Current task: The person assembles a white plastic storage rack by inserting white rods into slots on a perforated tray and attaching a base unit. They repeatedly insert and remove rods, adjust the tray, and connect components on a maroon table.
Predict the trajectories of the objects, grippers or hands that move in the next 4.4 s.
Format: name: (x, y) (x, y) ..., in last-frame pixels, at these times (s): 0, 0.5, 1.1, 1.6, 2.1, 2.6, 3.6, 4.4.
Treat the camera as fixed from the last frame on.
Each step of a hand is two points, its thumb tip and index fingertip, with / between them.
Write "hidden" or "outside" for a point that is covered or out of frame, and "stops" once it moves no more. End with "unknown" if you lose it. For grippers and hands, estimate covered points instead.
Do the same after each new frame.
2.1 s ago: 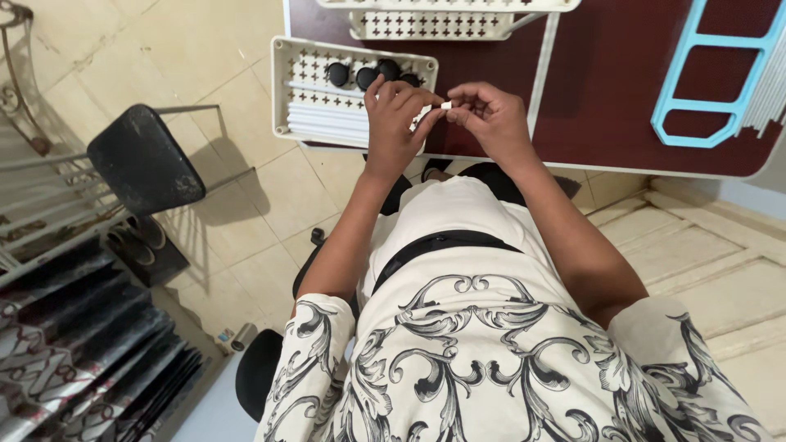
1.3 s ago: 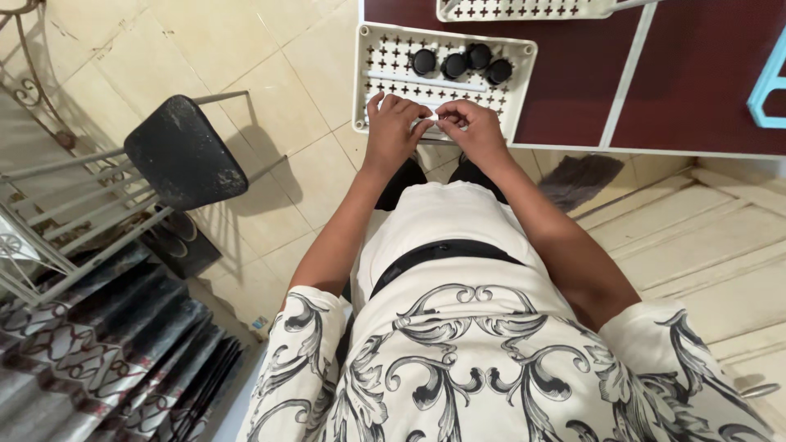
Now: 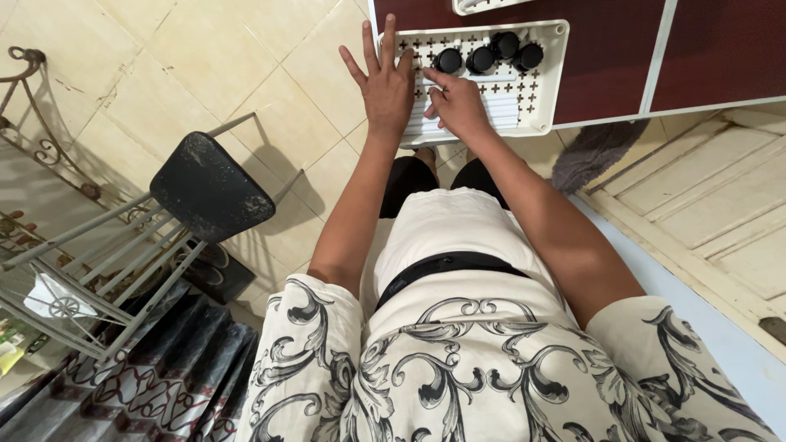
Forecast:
small white plastic connector: hidden hidden hidden hidden hidden hidden (466, 38) (442, 106)
left hand: (407, 70)/(407, 53) (416, 79)/(411, 62) (464, 36)/outside (453, 33)/outside (450, 36)/outside (447, 35)/outside (460, 45)/(455, 33) (436, 109)/(435, 102)
right hand: (431, 91)/(424, 70) (450, 89)/(441, 64) (502, 33)/(500, 17) (462, 27)/(466, 24) (476, 35)/(470, 29) (470, 33)/(467, 24) (473, 44)/(471, 24) (447, 111)/(443, 98)

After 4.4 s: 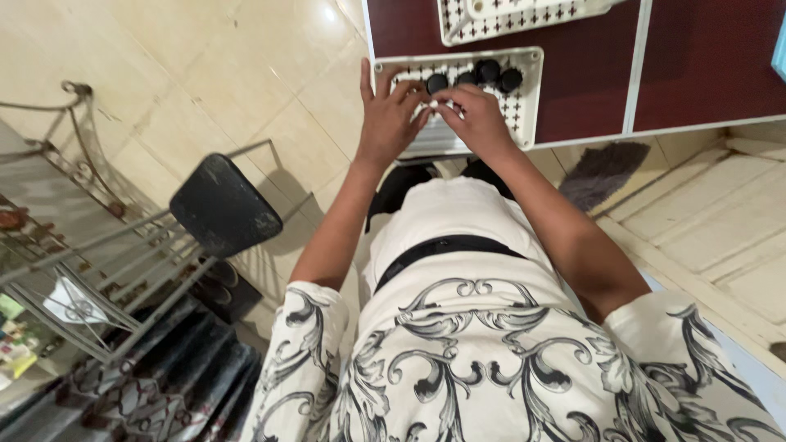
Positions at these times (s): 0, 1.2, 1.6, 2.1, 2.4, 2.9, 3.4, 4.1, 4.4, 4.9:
small white plastic connector: (434, 104) (423, 79) hidden hidden hidden hidden hidden hidden hidden hidden
left hand: (429, 107)/(427, 100) (416, 76)/(410, 79) (416, 72)/(408, 68) (430, 28)/(427, 15) outside outside outside stops
right hand: (439, 109)/(435, 97) (434, 100)/(431, 81) (448, 93)/(441, 79) (482, 48)/(473, 26) outside outside outside outside outside outside

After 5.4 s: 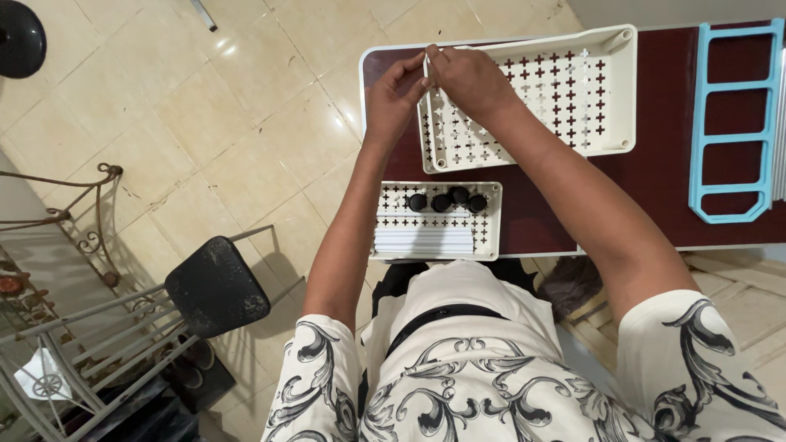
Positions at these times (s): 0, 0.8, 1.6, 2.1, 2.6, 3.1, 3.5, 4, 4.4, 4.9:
small white plastic connector: hidden hidden (431, 60) (440, 81) (453, 160) (443, 229) (428, 248) (419, 248) (415, 248) hidden
left hand: (429, 80)/(423, 54) (431, 84)/(426, 60) (434, 82)/(426, 53) (442, 87)/(436, 77) (451, 170)/(447, 160) (442, 235)/(439, 228) (427, 253)/(425, 247) (414, 256)/(410, 252) (409, 251)/(409, 250) (410, 247)/(407, 239)
right hand: (435, 76)/(433, 48) (434, 81)/(436, 48) (434, 71)/(434, 49) (443, 83)/(444, 79) (459, 164)/(459, 156) (447, 234)/(446, 224) (433, 251)/(431, 245) (427, 256)/(422, 250) (424, 256)/(419, 248) (425, 249)/(420, 240)

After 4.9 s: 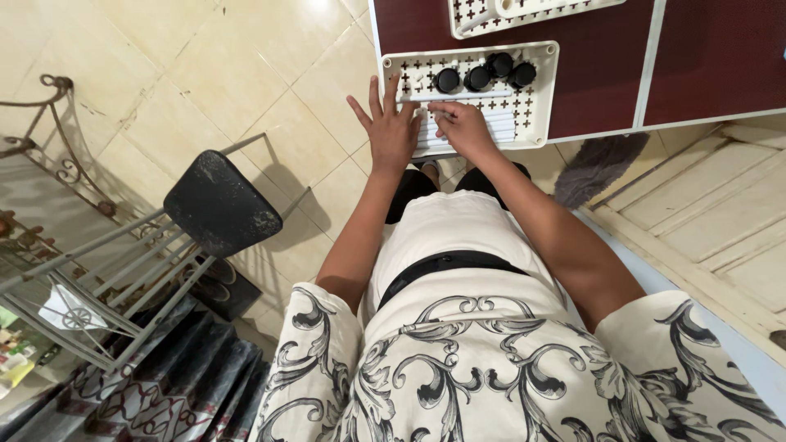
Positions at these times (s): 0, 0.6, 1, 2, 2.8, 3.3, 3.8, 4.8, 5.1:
white two-tier plastic rack: (522, 12) (522, 12) (522, 12) (522, 12) outside (612, 20) (573, 45) (568, 42) (563, 44)
left hand: (418, 117)/(413, 107) (426, 73)/(423, 52) (428, 38)/(422, 24) (386, 37)/(350, 19) outside outside (450, 12)/(450, 3) outside outside
right hand: (435, 119)/(428, 109) (479, 84)/(475, 49) (564, 28)/outside outside outside outside outside outside outside

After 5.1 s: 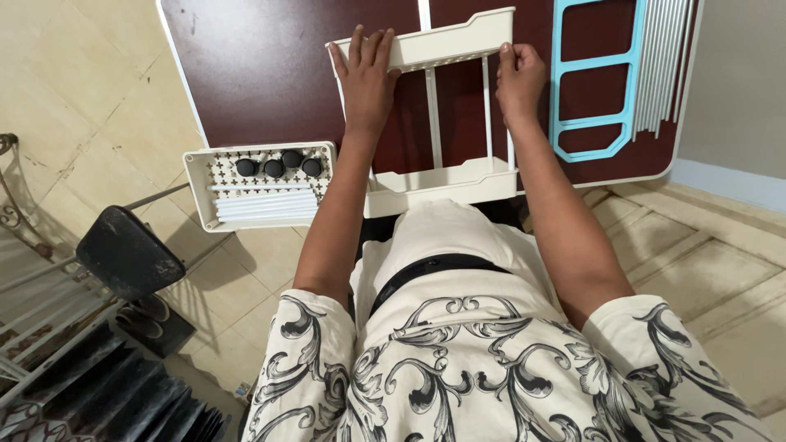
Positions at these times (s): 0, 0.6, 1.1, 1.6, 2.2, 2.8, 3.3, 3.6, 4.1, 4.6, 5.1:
white two-tier plastic rack: (430, 115) (432, 112) (430, 112) (432, 113) (456, 117) (466, 109) (469, 106) (470, 103) (464, 97) (435, 102) (413, 105)
left hand: (397, 71)/(388, 29) (397, 64)/(392, 25) (365, 73)/(358, 39) (341, 87)/(332, 63) (352, 63)/(354, 36) (368, 51)/(368, 27) (373, 40)/(376, 32) (376, 36)/(378, 25) (370, 40)/(359, 19) (364, 122)/(362, 106) (342, 138)/(346, 125)
right hand: (505, 45)/(500, 59) (503, 46)/(499, 49) (508, 47)/(516, 38) (442, 74)/(443, 61) (368, 78)/(375, 82) (378, 69)/(375, 86) (383, 67)/(381, 82) (382, 67)/(379, 73) (393, 71)/(393, 70) (494, 90)/(496, 77) (485, 113)/(500, 88)

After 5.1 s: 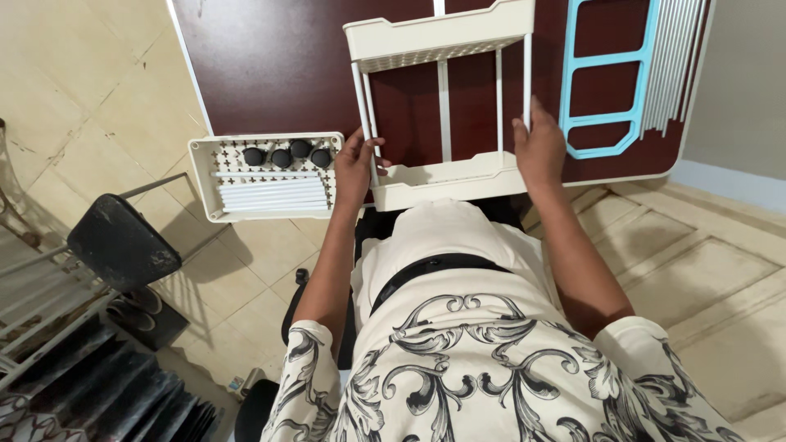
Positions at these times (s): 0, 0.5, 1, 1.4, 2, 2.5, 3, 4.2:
white two-tier plastic rack: (442, 108) (423, 103) (425, 101) (436, 107) (452, 111) (455, 112) (457, 117) (480, 120)
left hand: (369, 140)/(372, 126) (389, 132)/(387, 105) (410, 140)/(407, 110) (368, 135)/(353, 110) (395, 130)/(385, 102) (423, 137)/(410, 100) (412, 141)/(402, 111) (395, 76)/(361, 37)
right hand: (516, 118)/(532, 94) (502, 112)/(512, 93) (500, 101)/(506, 85) (510, 103)/(513, 89) (503, 111)/(516, 77) (521, 105)/(529, 71) (514, 111)/(516, 81) (434, 183)/(442, 157)

